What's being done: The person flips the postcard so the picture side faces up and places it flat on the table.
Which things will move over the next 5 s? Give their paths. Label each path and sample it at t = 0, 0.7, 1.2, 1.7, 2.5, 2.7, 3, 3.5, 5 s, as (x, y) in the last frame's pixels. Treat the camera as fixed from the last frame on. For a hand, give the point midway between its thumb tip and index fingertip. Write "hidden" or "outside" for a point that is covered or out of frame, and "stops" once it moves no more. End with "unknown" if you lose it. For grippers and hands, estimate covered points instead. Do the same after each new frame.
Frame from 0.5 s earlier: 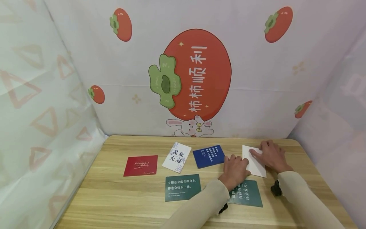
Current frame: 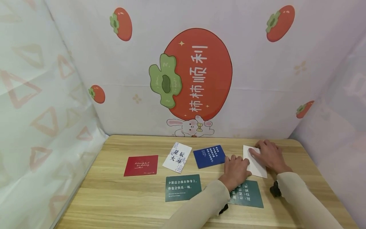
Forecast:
left hand: (253, 170) (249, 168) (249, 168) (249, 167) (249, 169) (248, 169) (246, 168) (243, 162) (241, 155)
right hand: (255, 149) (259, 148) (261, 150) (263, 153) (267, 154) (268, 155) (269, 154) (272, 156) (274, 158)

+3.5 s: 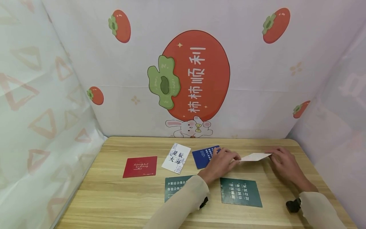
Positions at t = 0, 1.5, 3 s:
left hand: (241, 162) (240, 155) (240, 161)
right hand: (270, 155) (272, 157) (270, 163)

